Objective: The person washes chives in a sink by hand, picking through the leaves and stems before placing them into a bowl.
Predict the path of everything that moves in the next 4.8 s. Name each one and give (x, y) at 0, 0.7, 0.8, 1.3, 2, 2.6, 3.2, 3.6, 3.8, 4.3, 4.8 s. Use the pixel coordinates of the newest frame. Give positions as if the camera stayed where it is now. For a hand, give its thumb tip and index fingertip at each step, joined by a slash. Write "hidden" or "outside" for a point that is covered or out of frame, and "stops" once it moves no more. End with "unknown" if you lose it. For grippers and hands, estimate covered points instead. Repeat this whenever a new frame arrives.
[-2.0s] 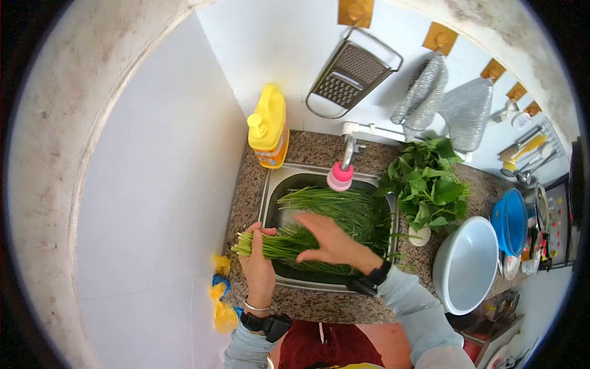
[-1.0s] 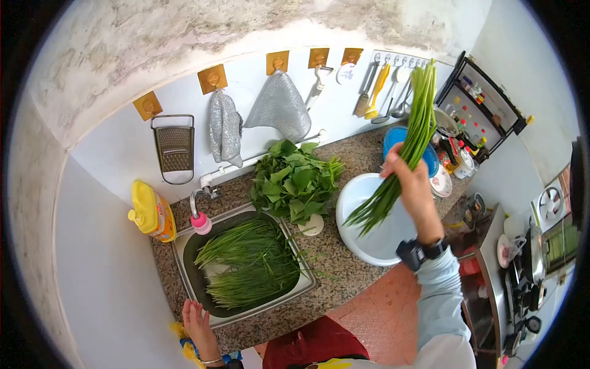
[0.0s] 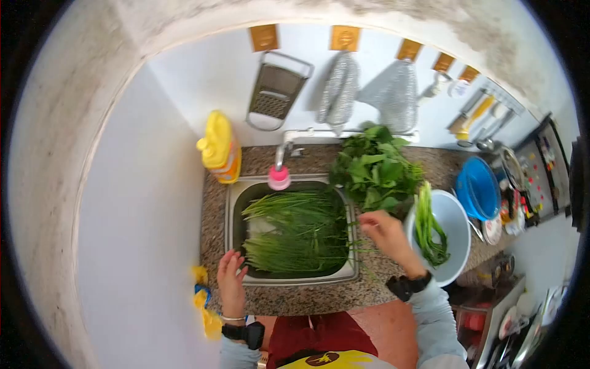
bunch of green chives: hidden hidden hidden (283, 234) (264, 235) (228, 251) (253, 248) (255, 246) (249, 247) (230, 255) (229, 262)
left hand: (232, 258)/(232, 252) (222, 268)/(224, 264) (221, 265)/(224, 261) (235, 244)/(237, 241) (226, 236)/(228, 235) (194, 251)/(198, 246) (232, 238)/(231, 234) (229, 240)/(228, 237) (210, 242)/(212, 238) (200, 250)/(195, 245) (204, 251)/(201, 244)
right hand: (365, 228)/(364, 217) (258, 236)/(259, 234) (267, 241)/(270, 238) (264, 235)/(264, 234) (279, 241)/(280, 240) (269, 229)/(270, 227) (243, 236)/(244, 237) (255, 245)/(254, 243) (281, 244)/(276, 240) (271, 228)/(267, 226) (255, 234)/(254, 231)

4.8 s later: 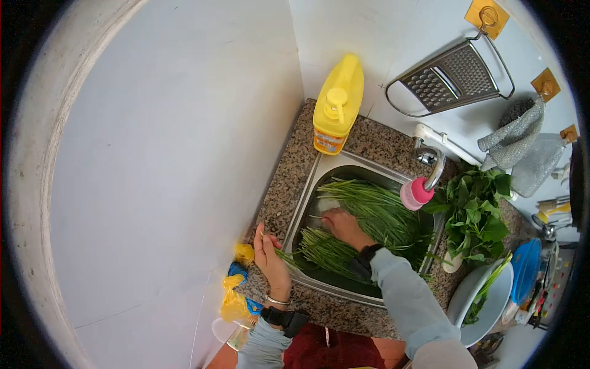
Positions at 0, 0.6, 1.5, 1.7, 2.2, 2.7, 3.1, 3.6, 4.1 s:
bunch of green chives: (293, 262) (305, 245) (293, 261) (297, 265) (329, 263) (320, 242) (312, 242) (321, 262) (328, 265)
left hand: (265, 237)/(261, 223) (267, 228)/(275, 226) (259, 243)/(270, 241) (268, 240)/(277, 239) (328, 231)/(325, 226) (289, 230)/(293, 228) (273, 231)/(275, 219) (305, 233)/(304, 218) (309, 238)/(312, 228)
right hand: (326, 223)/(325, 218) (344, 247)/(341, 242) (339, 229)/(339, 222) (351, 233)/(349, 226) (329, 237)/(327, 233) (364, 240)/(363, 236) (379, 250)/(378, 244) (316, 235)/(312, 222) (339, 212)/(337, 207)

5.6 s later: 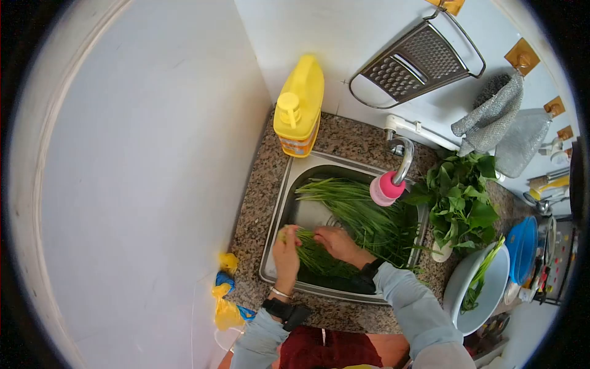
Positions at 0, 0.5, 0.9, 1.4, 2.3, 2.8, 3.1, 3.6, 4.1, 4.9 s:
bunch of green chives: (313, 256) (283, 251) (302, 276) (300, 279) (288, 261) (287, 277) (290, 276) (312, 263) (274, 257) (314, 269)
left hand: (290, 229)/(297, 229) (227, 245)/(240, 242) (266, 255)/(279, 254) (270, 254)/(283, 255) (243, 246)/(255, 247) (251, 256)/(265, 258) (257, 254)/(269, 256) (296, 235)/(300, 234) (219, 246)/(230, 242) (304, 242)/(305, 236)
right hand: (317, 239)/(316, 236) (368, 239)/(368, 237) (327, 221)/(326, 217) (340, 227)/(343, 226) (356, 250)/(352, 246) (327, 225)/(327, 220) (314, 223)/(317, 221) (308, 245)/(310, 241) (358, 236)/(357, 231) (314, 247)/(311, 242)

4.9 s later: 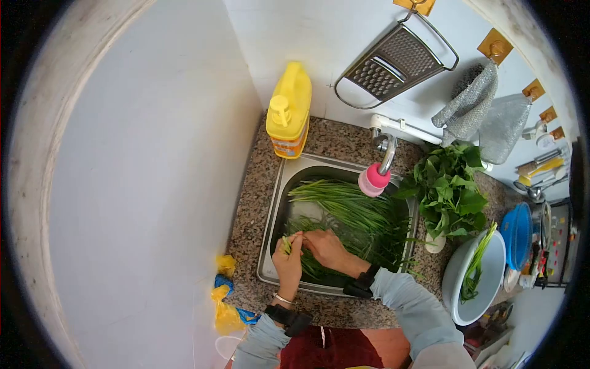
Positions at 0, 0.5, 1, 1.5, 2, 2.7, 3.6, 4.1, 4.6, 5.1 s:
bunch of green chives: (311, 266) (272, 258) (282, 273) (307, 264) (268, 262) (284, 266) (277, 254) (314, 261) (408, 236) (547, 288)
left hand: (299, 239)/(299, 233) (224, 248)/(230, 243) (251, 254)/(257, 248) (291, 232)/(295, 229) (225, 246)/(236, 243) (252, 248)/(262, 246) (230, 244)/(243, 239) (284, 240)/(290, 229) (361, 259)/(348, 229) (277, 270)/(276, 257)
right hand: (310, 244)/(306, 240) (346, 242)/(345, 238) (331, 228)/(331, 224) (303, 243)/(304, 237) (361, 241)/(360, 238) (326, 221)/(327, 219) (360, 251)/(361, 251) (314, 277)/(316, 235) (404, 248)/(404, 237) (558, 264)/(554, 263)

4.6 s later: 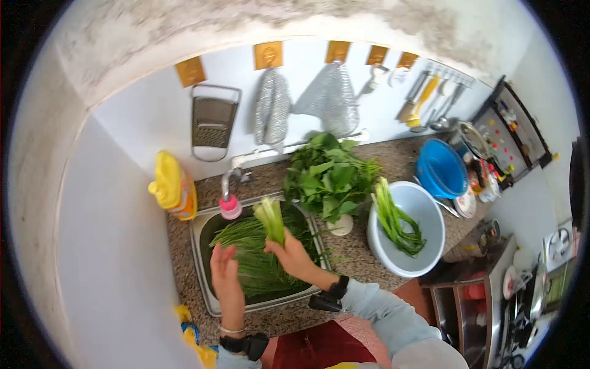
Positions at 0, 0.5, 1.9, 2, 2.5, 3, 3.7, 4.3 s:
bunch of green chives: (276, 232) (458, 192) (391, 217) stops
bunch of green chives: hidden hidden hidden hidden (253, 256) (231, 265) (218, 285) (236, 273)
left hand: (231, 261)/(219, 246) (199, 293)/(199, 286) (201, 298)/(201, 293) (201, 296)/(201, 291) (207, 273)/(209, 269) (187, 267)/(195, 265) (188, 287)/(194, 280) (216, 262)/(219, 260)
right hand: (269, 242)/(269, 235) (465, 161)/(461, 165) (233, 254)/(234, 254) (234, 261)/(236, 259) (234, 258)/(236, 256) (260, 264)/(261, 263) (242, 254)/(240, 250) (226, 264)/(227, 263)

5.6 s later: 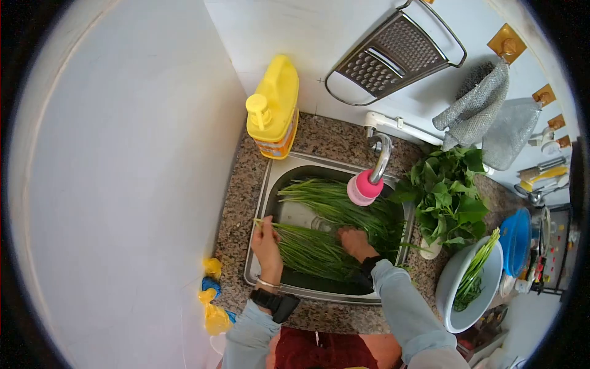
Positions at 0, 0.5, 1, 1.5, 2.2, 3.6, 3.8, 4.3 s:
bunch of green chives: (304, 232) (270, 250) (299, 265) (292, 243) (281, 268) (270, 250) (271, 264) (283, 268)
left hand: (266, 220)/(274, 224) (227, 243)/(237, 237) (267, 245)/(276, 240) (255, 234)/(264, 234) (240, 254)/(253, 252) (213, 240)/(226, 236) (227, 249)/(242, 246) (249, 251)/(262, 249)
right hand: (342, 239)/(341, 235) (338, 230)/(337, 225) (323, 229)/(324, 227) (333, 234)/(333, 230) (299, 231)/(300, 228) (346, 245)/(344, 240) (332, 234)/(326, 228) (299, 231)/(300, 228)

